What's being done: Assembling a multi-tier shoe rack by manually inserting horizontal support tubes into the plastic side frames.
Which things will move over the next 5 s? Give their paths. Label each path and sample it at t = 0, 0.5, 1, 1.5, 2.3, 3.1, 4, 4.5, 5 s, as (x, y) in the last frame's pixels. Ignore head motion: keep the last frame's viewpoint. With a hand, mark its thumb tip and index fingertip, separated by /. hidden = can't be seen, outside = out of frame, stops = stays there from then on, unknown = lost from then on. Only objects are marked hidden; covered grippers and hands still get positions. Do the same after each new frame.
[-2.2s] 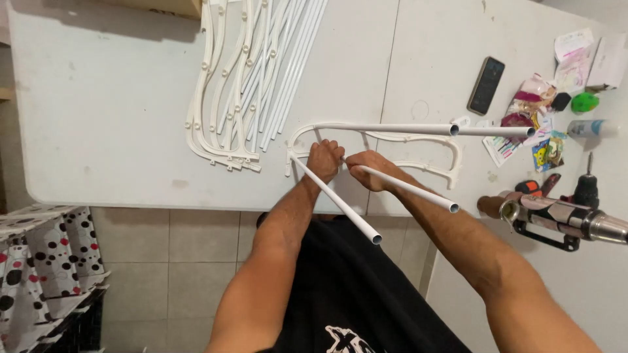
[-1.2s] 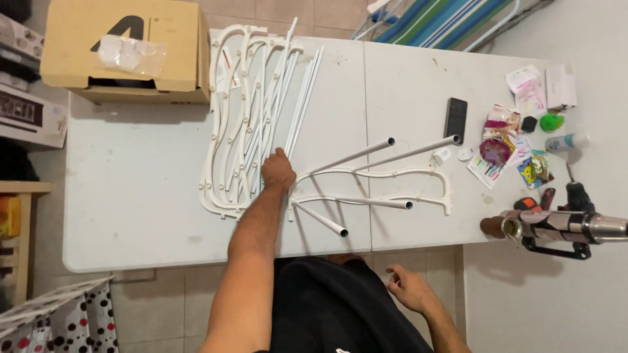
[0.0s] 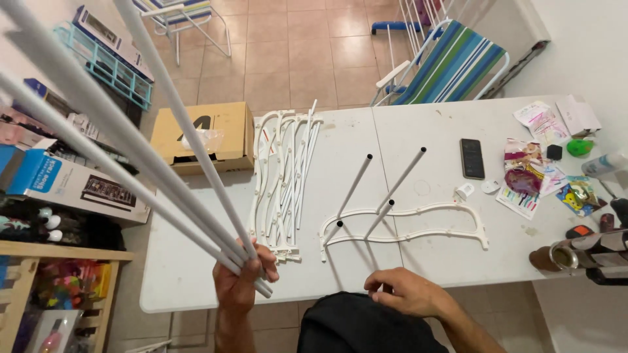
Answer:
bunch of white tubes: (147, 167) outside (457, 198) (437, 169) (420, 168) (461, 189) (414, 194) (403, 191) (404, 189)
white support tube: hidden outside (603, 268) (519, 194) (488, 169) (476, 167) stops
white support tube: hidden hidden hidden hidden hidden hidden (487, 232) (494, 242) (462, 214)
left hand: (255, 260)/(258, 240) (417, 305)/(420, 309) (404, 255)/(399, 256) (406, 235)/(400, 232) (402, 232)/(395, 231) (434, 260)/(428, 267) (402, 239)/(399, 241) (399, 233)/(392, 234) (398, 231)/(393, 233)
right hand: (374, 295)/(368, 294) (535, 295)/(494, 289) (517, 251)/(501, 255) (460, 203)/(453, 209) (445, 194)/(453, 199) (431, 253)/(427, 245) (448, 242)/(441, 241) (452, 233)/(446, 237) (431, 221)/(433, 229)

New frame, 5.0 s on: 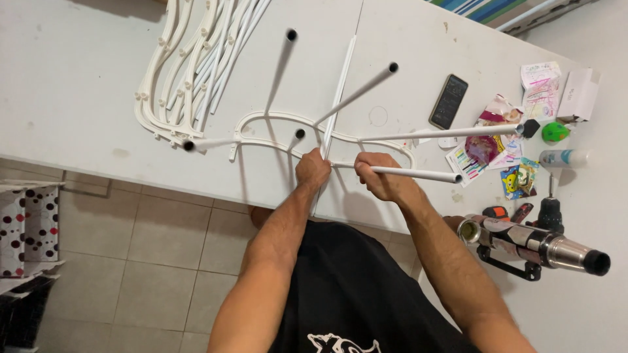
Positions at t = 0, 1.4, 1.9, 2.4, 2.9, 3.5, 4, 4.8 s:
bunch of white tubes: (333, 118) (347, 254) hidden hidden hidden hidden hidden hidden
white support tube: (397, 172) (382, 144) stops
white support tube: hidden hidden (491, 230) (487, 192) (501, 137) (491, 137) (468, 194) (414, 184)
white support tube: hidden hidden (417, 140) (396, 129) (395, 127) (398, 124) (407, 125) (412, 144)
left hand: (327, 161)/(321, 160) (283, 273)/(286, 268) (354, 179)/(349, 184) (365, 151)/(361, 152) (366, 151)/(364, 150) (365, 151)/(364, 150) (371, 186)/(362, 186) (359, 188)/(350, 188)
right hand: (360, 166)/(358, 176) (337, 269)/(315, 242) (443, 213)/(430, 208) (458, 161)/(444, 169) (457, 125)/(447, 140) (447, 122)/(444, 142) (409, 198)/(409, 184) (412, 202)/(411, 210)

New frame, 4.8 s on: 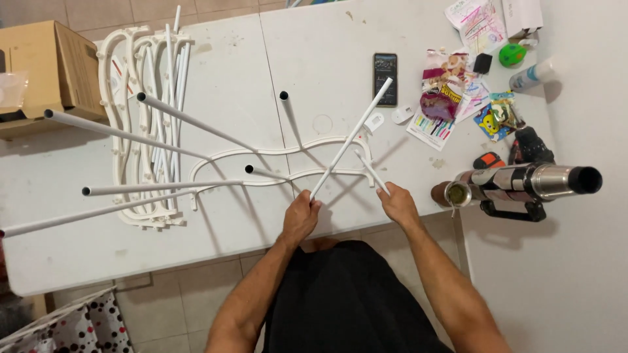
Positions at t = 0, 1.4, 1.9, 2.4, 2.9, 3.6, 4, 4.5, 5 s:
white support tube: (374, 174) (403, 122) (384, 91) (377, 104) (378, 95) stops
white support tube: (349, 140) (363, 81) (365, 83) (325, 93) (391, 215) (387, 184) (359, 207) (358, 170) (355, 175)
left hand: (319, 201)/(312, 204) (344, 135)/(340, 133) (344, 137)/(339, 136) (332, 161)/(328, 166) (329, 229)/(330, 219) (330, 170)/(327, 168) stops
right hand: (380, 191)/(385, 198) (399, 119)/(392, 136) (364, 99)/(380, 117) (364, 121)/(374, 109) (339, 222)/(332, 228) (352, 166)/(356, 187) (328, 181)/(340, 200) (322, 167)/(341, 177) (318, 171)/(335, 181)

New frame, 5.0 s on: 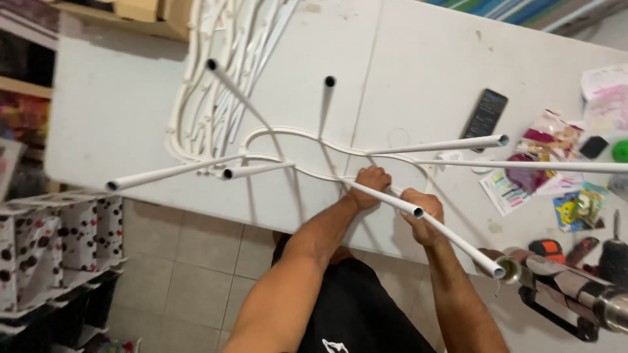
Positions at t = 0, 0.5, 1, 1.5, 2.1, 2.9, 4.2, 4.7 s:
white support tube: (446, 232) (436, 216) (431, 228) stops
white wavy plastic side frame: (211, 83) (211, 83) (223, 73) (194, 64) outside (338, 211) (436, 143) (445, 138)
left hand: (387, 185)/(386, 184) (260, 229)/(261, 222) (215, 146)/(205, 137) (165, 134)/(174, 128) outside/(16, 254) outside (119, 115)/(137, 87) (189, 99)/(206, 88)
right hand: (401, 205)/(412, 221) (411, 217)/(424, 195) (357, 266)/(367, 256) unknown

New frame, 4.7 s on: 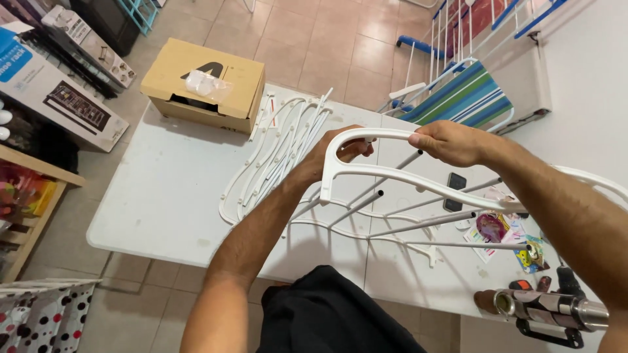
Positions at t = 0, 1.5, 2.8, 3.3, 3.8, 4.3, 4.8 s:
white wavy plastic side frame: (471, 175) (452, 183) (453, 189) (455, 187) (455, 189) (465, 193) (460, 192)
left hand: (366, 145)/(374, 141) (322, 167)/(332, 195) (330, 178)/(318, 199) (329, 124)/(348, 136) (360, 136)/(385, 132) (316, 158)/(324, 148) (382, 164)/(395, 151)
right hand: (406, 131)/(431, 154) (400, 142)/(418, 160) (402, 144)/(421, 162) (396, 135)/(420, 159) (395, 139)/(416, 161) (396, 141)/(414, 156) (400, 146)/(413, 153)

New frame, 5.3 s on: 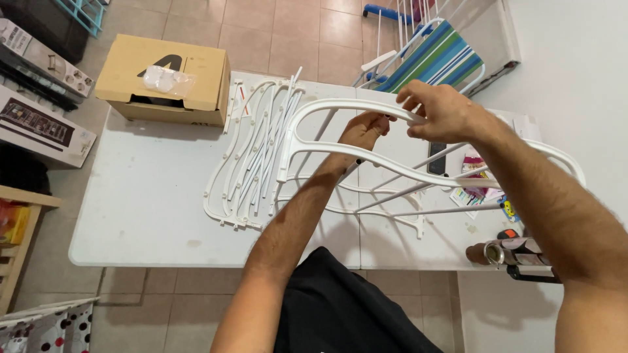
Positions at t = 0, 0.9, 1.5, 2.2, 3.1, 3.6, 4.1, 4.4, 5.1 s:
white support tube: (417, 166) (417, 166) (417, 166) (417, 166) (417, 166) (417, 166) (444, 148) (444, 147) (443, 140)
white wavy plastic side frame: (432, 152) (427, 145) (424, 145) (422, 145) (421, 143) (411, 143) (411, 150) (404, 150) (405, 145)
left hand: (387, 120)/(392, 128) (394, 123)/(394, 135) (388, 121)/(394, 124) (358, 156)/(362, 164) (360, 147)/(372, 155) (394, 179)/(406, 171) (463, 141)/(465, 149) (463, 139)/(456, 157) (460, 133)/(452, 151)
right hand: (413, 134)/(401, 101) (404, 121)/(401, 109) (403, 123)/(401, 112) (374, 164)/(364, 144) (359, 160)/(355, 148) (483, 138)/(472, 118) (472, 139)/(465, 128) stops

